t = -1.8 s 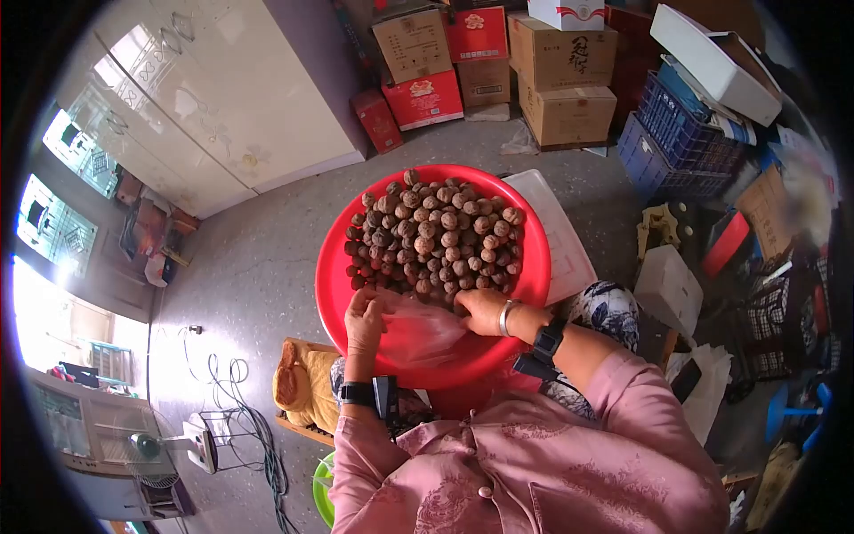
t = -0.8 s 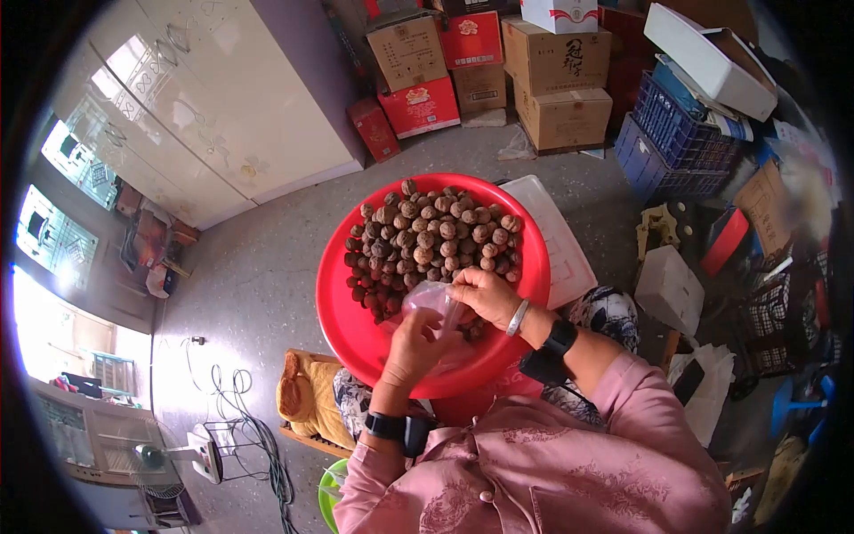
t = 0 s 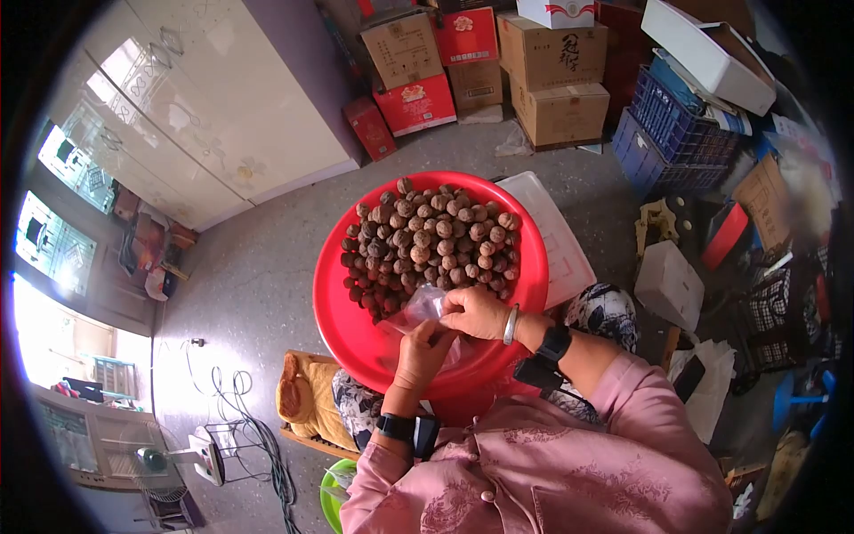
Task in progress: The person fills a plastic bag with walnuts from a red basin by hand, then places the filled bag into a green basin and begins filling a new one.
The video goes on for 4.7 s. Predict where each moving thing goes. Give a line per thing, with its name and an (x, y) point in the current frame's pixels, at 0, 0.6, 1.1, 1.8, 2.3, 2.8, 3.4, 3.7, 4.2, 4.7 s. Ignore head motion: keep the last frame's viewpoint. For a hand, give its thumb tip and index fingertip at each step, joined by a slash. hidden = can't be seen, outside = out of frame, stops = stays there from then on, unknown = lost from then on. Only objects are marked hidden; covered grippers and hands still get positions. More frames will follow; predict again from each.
left hand: (453, 332)/(444, 333) (431, 322)/(439, 329) (430, 323)/(435, 330) (429, 322)/(436, 331) (432, 321)/(438, 331) (432, 322)/(435, 330) (433, 321)/(435, 330) (423, 318)/(423, 324) (395, 320)/(389, 312) (394, 315)/(393, 315)
right hand: (442, 322)/(443, 315) (439, 318)/(441, 314) (436, 324)/(435, 321) (439, 325)/(442, 320) (443, 328)/(443, 320) (446, 322)/(443, 318) (444, 320)/(448, 320) (448, 310)/(450, 308) (453, 297)/(458, 303) (448, 311)/(453, 311)

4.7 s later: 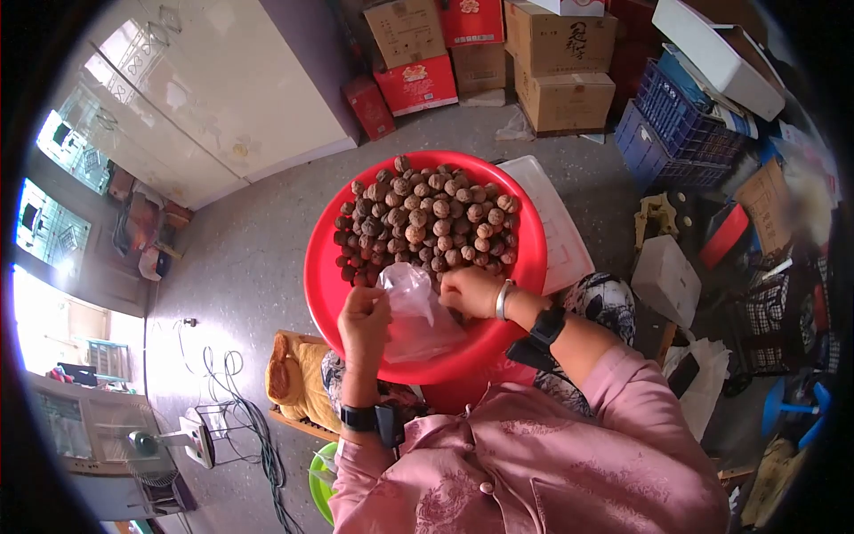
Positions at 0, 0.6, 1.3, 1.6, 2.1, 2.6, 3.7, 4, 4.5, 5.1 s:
left hand: (386, 296)/(385, 296) (355, 294)/(357, 292) (352, 306)/(349, 303) (393, 305)/(391, 302) (396, 306)/(392, 302) (392, 308)/(392, 307) stops
right hand: (442, 294)/(447, 293) (473, 328)/(464, 322) (480, 326)/(470, 319) (480, 319)/(470, 311) (421, 300)/(420, 289) (416, 320)/(417, 310) (478, 329)/(466, 321) (475, 337)/(467, 331) (431, 295)/(427, 286) (424, 277)/(427, 264)

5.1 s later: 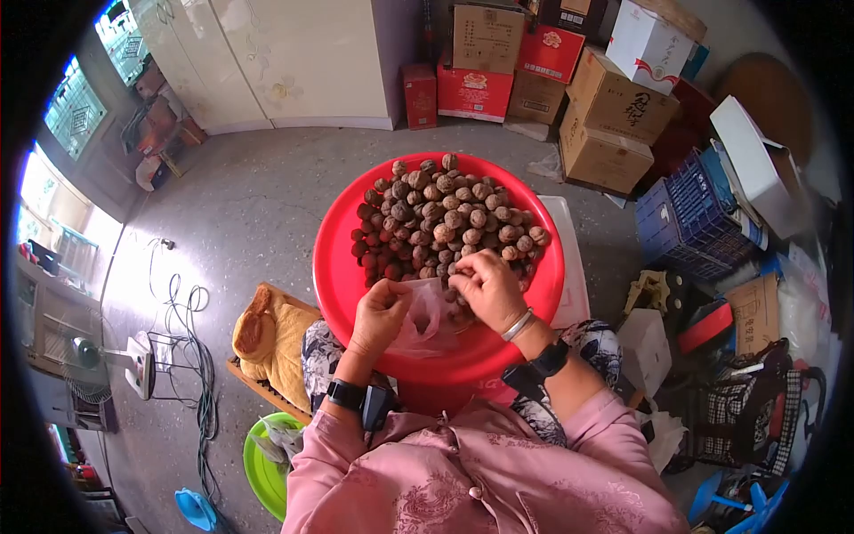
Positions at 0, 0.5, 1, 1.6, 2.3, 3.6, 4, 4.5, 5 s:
light brown walnut: hidden hidden hidden hidden hidden hidden hidden (459, 219) (436, 260)
right hand: (456, 278)/(463, 266) (487, 278)/(495, 265) (489, 266)/(493, 262) (462, 278)/(465, 269) (469, 271)/(475, 260) (466, 234)/(463, 210) (459, 226)/(452, 202) (462, 221)/(460, 211) (443, 268)/(440, 246)

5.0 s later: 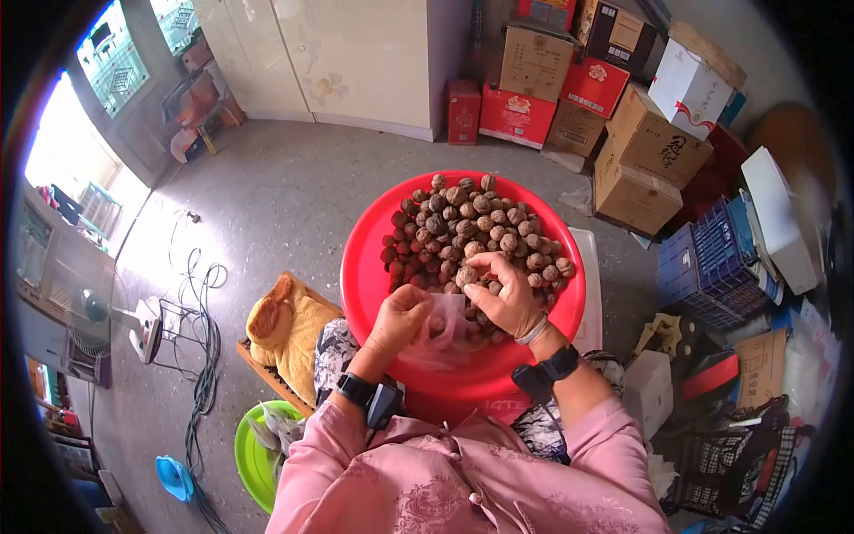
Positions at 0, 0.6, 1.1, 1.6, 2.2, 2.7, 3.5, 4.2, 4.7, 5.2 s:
large pale walnut: (474, 250) (474, 250) (474, 250) (475, 244) (481, 258) (480, 277) (437, 330) hidden hidden hidden
light brown walnut: (467, 278) (498, 261) hidden hidden hidden hidden hidden hidden hidden hidden
right hand: (473, 286)/(473, 264) (491, 264)/(500, 251) (476, 260)/(484, 243) (478, 253)/(483, 238) (499, 244)/(478, 243) (482, 275)/(474, 268) (455, 299)/(470, 299) (469, 292)/(477, 290) (512, 245)/(524, 238) (507, 242)/(520, 235)

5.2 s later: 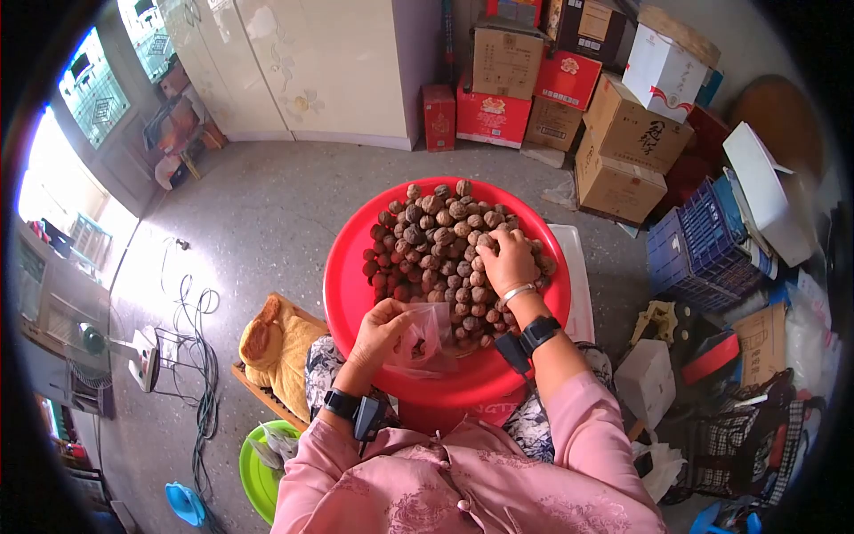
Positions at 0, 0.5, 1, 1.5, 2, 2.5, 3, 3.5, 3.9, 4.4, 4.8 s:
clear plastic bag: (422, 338) (422, 339) (422, 341) (414, 356) (425, 342) stops
light brown walnut: (486, 243) (479, 258) (476, 270) hidden hidden hidden hidden hidden hidden hidden hidden
light brown walnut: hidden hidden hidden hidden (481, 264) (481, 263) (469, 262) (471, 278) (444, 294) hidden hidden
right hand: (484, 246)/(497, 238) (478, 262)/(468, 243) (471, 266)/(466, 261) (433, 324)/(429, 300) (482, 266)/(491, 260) (481, 269)/(485, 259) (485, 255)/(473, 249) (471, 273)/(469, 273) (444, 307)/(445, 286) (490, 272)/(492, 264) (478, 284)/(483, 274)

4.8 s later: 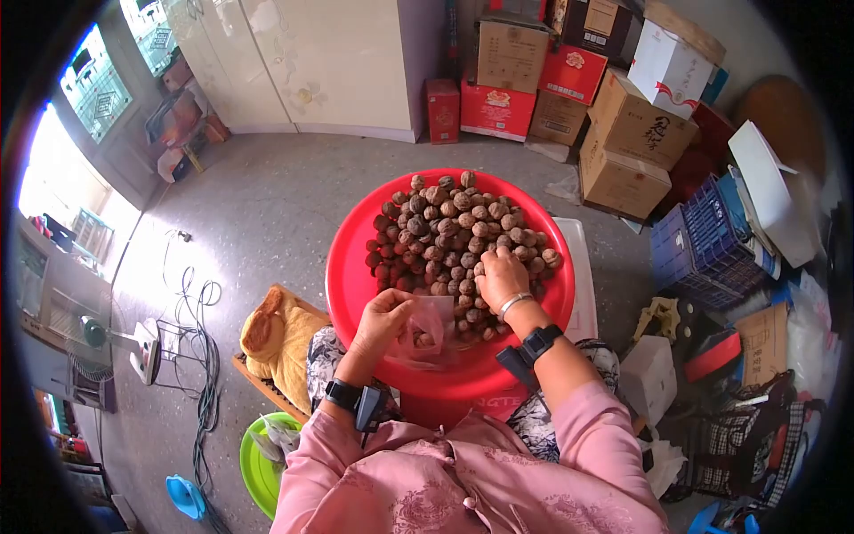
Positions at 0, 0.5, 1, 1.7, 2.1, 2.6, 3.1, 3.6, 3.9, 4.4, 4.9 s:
light brown walnut: (482, 268) (474, 259) (473, 264) (421, 334) hidden hidden hidden hidden hidden hidden hidden
light brown walnut: hidden hidden hidden hidden (480, 229) (480, 229) (478, 227) (464, 261) (450, 278) hidden hidden
right hand: (481, 276)/(487, 266) (478, 265)/(476, 250) (476, 264)/(472, 257) (448, 292)/(456, 281) (484, 245)/(494, 230) (478, 235)/(488, 219) (477, 234)/(481, 219) (460, 257)/(459, 255) (447, 284)/(453, 266) (445, 300)/(461, 300) (455, 313)/(460, 316)

